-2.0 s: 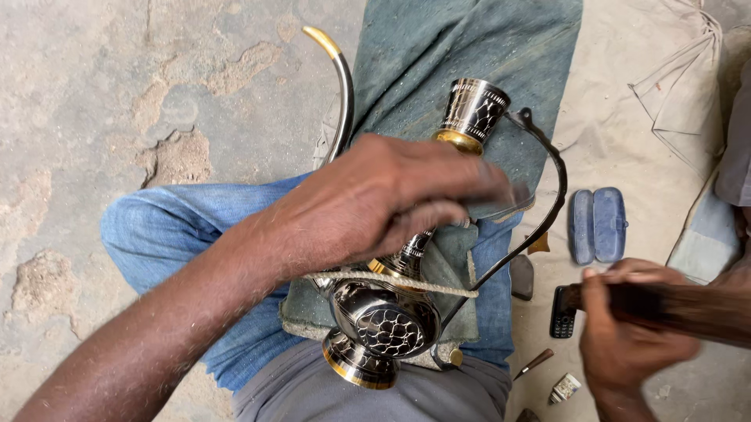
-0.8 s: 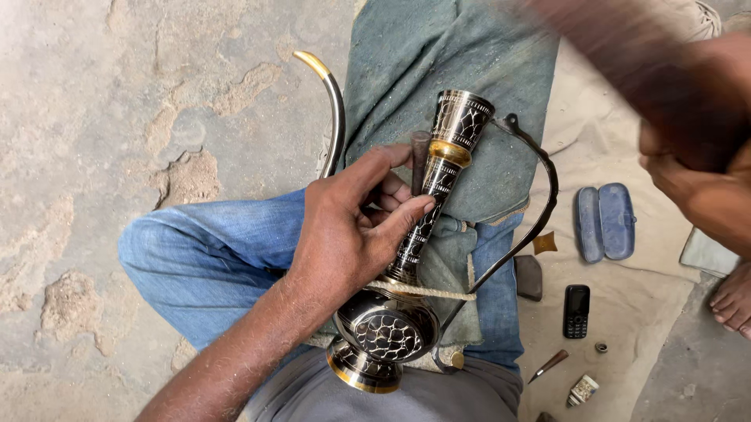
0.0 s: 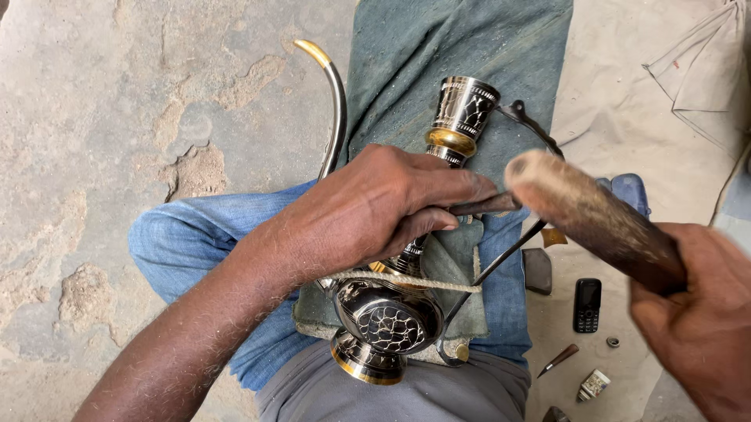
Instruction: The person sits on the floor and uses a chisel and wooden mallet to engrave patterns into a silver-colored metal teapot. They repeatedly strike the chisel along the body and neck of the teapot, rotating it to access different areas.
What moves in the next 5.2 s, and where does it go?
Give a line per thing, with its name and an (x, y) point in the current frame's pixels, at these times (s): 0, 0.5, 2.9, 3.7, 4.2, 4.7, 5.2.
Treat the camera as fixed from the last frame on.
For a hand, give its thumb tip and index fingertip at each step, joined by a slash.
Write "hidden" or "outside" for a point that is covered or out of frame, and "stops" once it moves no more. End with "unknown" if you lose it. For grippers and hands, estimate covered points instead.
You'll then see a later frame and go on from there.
engraved metal teapot: (408, 253) (408, 253) (399, 218) (405, 226) (423, 221) (466, 232) (479, 221)
metal chisel: (483, 205) (414, 149) hidden hidden hidden hidden hidden
wooden mallet stick: (596, 223) (626, 106) hidden (500, 339) stops
white rope loop: (401, 279) (401, 279) (401, 279) (403, 272) (352, 279) stops
left hand: (460, 223)/(491, 185) (418, 192)/(414, 133) (324, 215)/(310, 188) (330, 178)/(329, 183) (447, 310)/(457, 259) (529, 316)/(547, 280) (561, 316)/(574, 285)
right hand: (635, 262)/(646, 246) (683, 201)/(686, 183) unknown

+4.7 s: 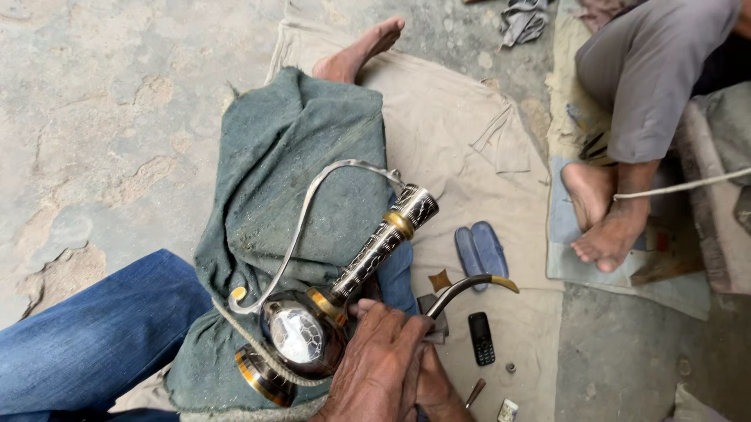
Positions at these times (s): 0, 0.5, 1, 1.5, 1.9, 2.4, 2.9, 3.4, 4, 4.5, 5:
engraved metal teapot: (343, 291) (349, 280) (314, 284) (313, 265) (330, 267) (336, 271) (329, 272) stops
metal chisel: hidden hidden hidden hidden hidden hidden hidden (244, 409) (361, 188) (398, 207) (339, 274)
wooden mallet stick: (382, 383) (382, 383) (382, 383) (382, 383) (382, 383) (382, 383) (375, 348) (420, 340) (418, 335) (425, 323) (425, 314)
white rope loop: (258, 348) (258, 348) (263, 353) (290, 353) (304, 354) (292, 356) (283, 354) (312, 362) stops
left hand: (412, 358)/(420, 322) (431, 349)/(433, 318) (265, 346)/(247, 315) (314, 373)/(256, 315) (331, 381)/(274, 326) (335, 392)/(282, 336) (301, 400)/(273, 356) (238, 384)/(246, 355) (351, 216)/(365, 187) (368, 221)/(402, 194) (325, 292)/(349, 261)
right hand: (388, 357)/(374, 312) (394, 362)/(397, 323) (389, 342)/(384, 332) (382, 282)/(375, 268) (378, 286)/(372, 269) (379, 285)/(387, 268) (380, 387)/(392, 315) (413, 379)/(416, 327) (391, 368)/(391, 332) (398, 351)/(398, 326) (402, 355)/(410, 330)

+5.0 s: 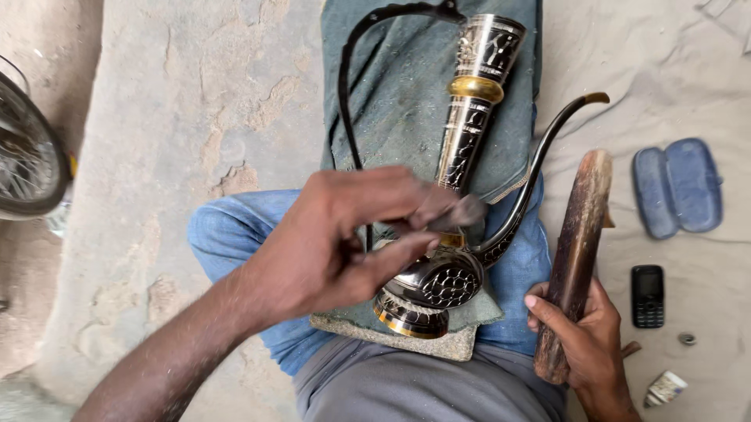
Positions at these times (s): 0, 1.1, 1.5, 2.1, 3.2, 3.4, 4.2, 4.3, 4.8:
metal chisel: (452, 218) (421, 266) (438, 287) (420, 283) (392, 275) (397, 269) (408, 263) (417, 256) (424, 285)
wooden mallet stick: (575, 267) (720, 389) (470, 327) (566, 379) outside (569, 341) outside outside outside
left hand: (433, 238)/(465, 203) (413, 304)/(433, 257) (413, 305)/(433, 271) (409, 308)/(415, 276) (410, 294)/(400, 258) (410, 293)/(400, 258) (403, 300)/(415, 254) (405, 297)/(421, 248) (404, 308)/(428, 275)
right hand: (533, 300)/(548, 272) (640, 359)/(676, 326) (654, 345)/(665, 254) outside/(739, 301) (713, 350)/(734, 265) (743, 350)/outside (669, 363)/(731, 325) (654, 375)/(698, 345) (643, 412)/(691, 358)

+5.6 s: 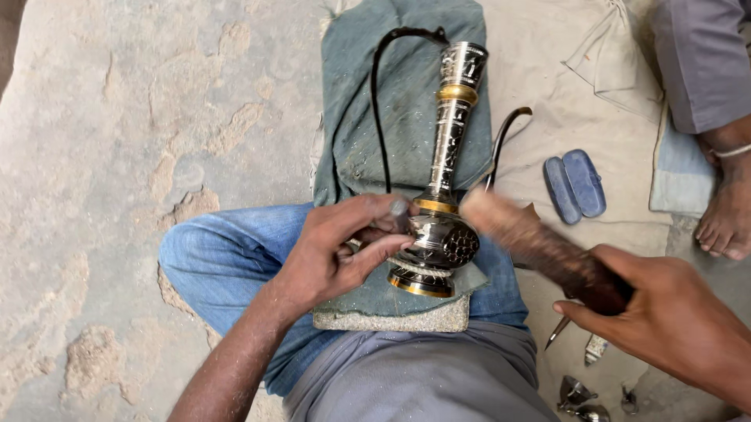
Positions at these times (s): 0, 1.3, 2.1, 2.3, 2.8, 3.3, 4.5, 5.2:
metal chisel: (400, 217) (370, 267) (385, 226) (386, 230) (388, 243) (394, 230) hidden (419, 204)
wooden mallet stick: (549, 252) (531, 257) (499, 159) (496, 208) (517, 204) (560, 240) (520, 248) (727, 141)
left hand: (405, 245)/(405, 201) (389, 260)/(391, 251) (403, 251)/(393, 216) (403, 254)/(395, 224) (406, 260)/(398, 230) (408, 253)/(409, 225) (394, 260)/(399, 239) (425, 238)/(419, 193)
right hand: (580, 314)/(602, 288) (621, 274)/(606, 210) (599, 215)/(562, 146) (583, 226)/(559, 150) (637, 238)/(603, 182) (637, 279)/(613, 210) (646, 272)/(615, 198) (660, 246)/(655, 217)

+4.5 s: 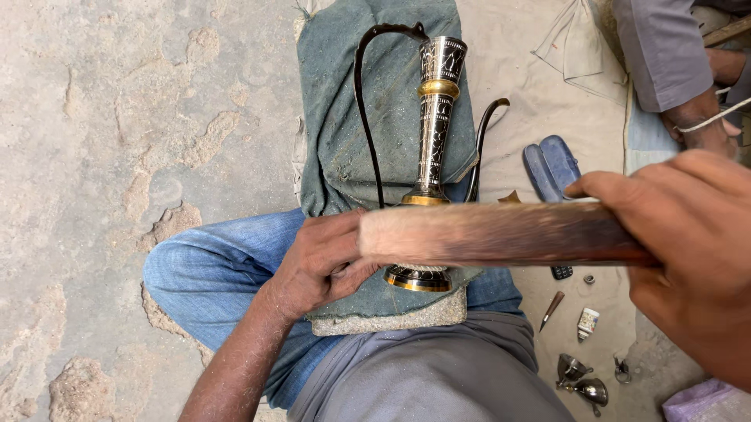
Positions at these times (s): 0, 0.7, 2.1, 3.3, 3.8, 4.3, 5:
metal chisel: hidden (410, 200) (420, 237) (428, 217) (451, 215) (441, 220) (435, 222)
wooden mallet stick: (510, 234) (691, 117) (567, 196) (575, 178) (544, 208) (534, 230) (531, 238)
left hand: (388, 258)/(392, 237) (418, 233)/(408, 189) (416, 258)/(418, 224) (435, 248)/(432, 202) (448, 247)/(454, 211) (440, 252)/(442, 210) (436, 245)/(445, 208)
right hand: (631, 247)/(597, 179) (639, 221)/(631, 194) (647, 222)/(582, 200) (567, 256)/(583, 225) (580, 273)/(583, 236) (574, 270)/(573, 213) (570, 262)/(570, 210)

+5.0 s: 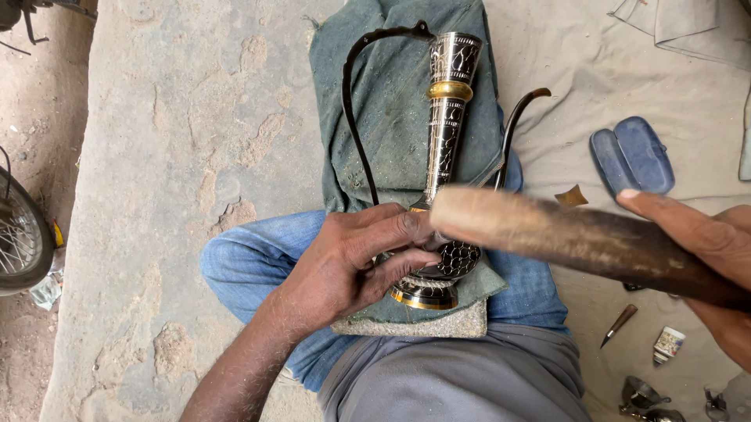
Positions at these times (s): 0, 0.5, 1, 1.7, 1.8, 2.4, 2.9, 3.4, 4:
metal chisel: (432, 240) (434, 232) (433, 225) (433, 223) (430, 222) (430, 223) (423, 220) stops
wooden mallet stick: (587, 244) (653, 170) (619, 222) (665, 208) (682, 192) outside (738, 182) outside outside
left hand: (433, 264)/(443, 225) (429, 263)/(439, 216) (427, 256)/(437, 204) (425, 258)/(431, 206) (423, 258)/(431, 202) (422, 258)/(436, 206) (416, 257)/(428, 199) (416, 254)/(424, 198) (417, 249)/(429, 195)
right hand: (636, 275)/(639, 213) (645, 270)/(638, 190) (667, 272)/(653, 205) (694, 261)/(694, 188) (711, 256)/(726, 203) (729, 244)/(748, 201) outside outside outside

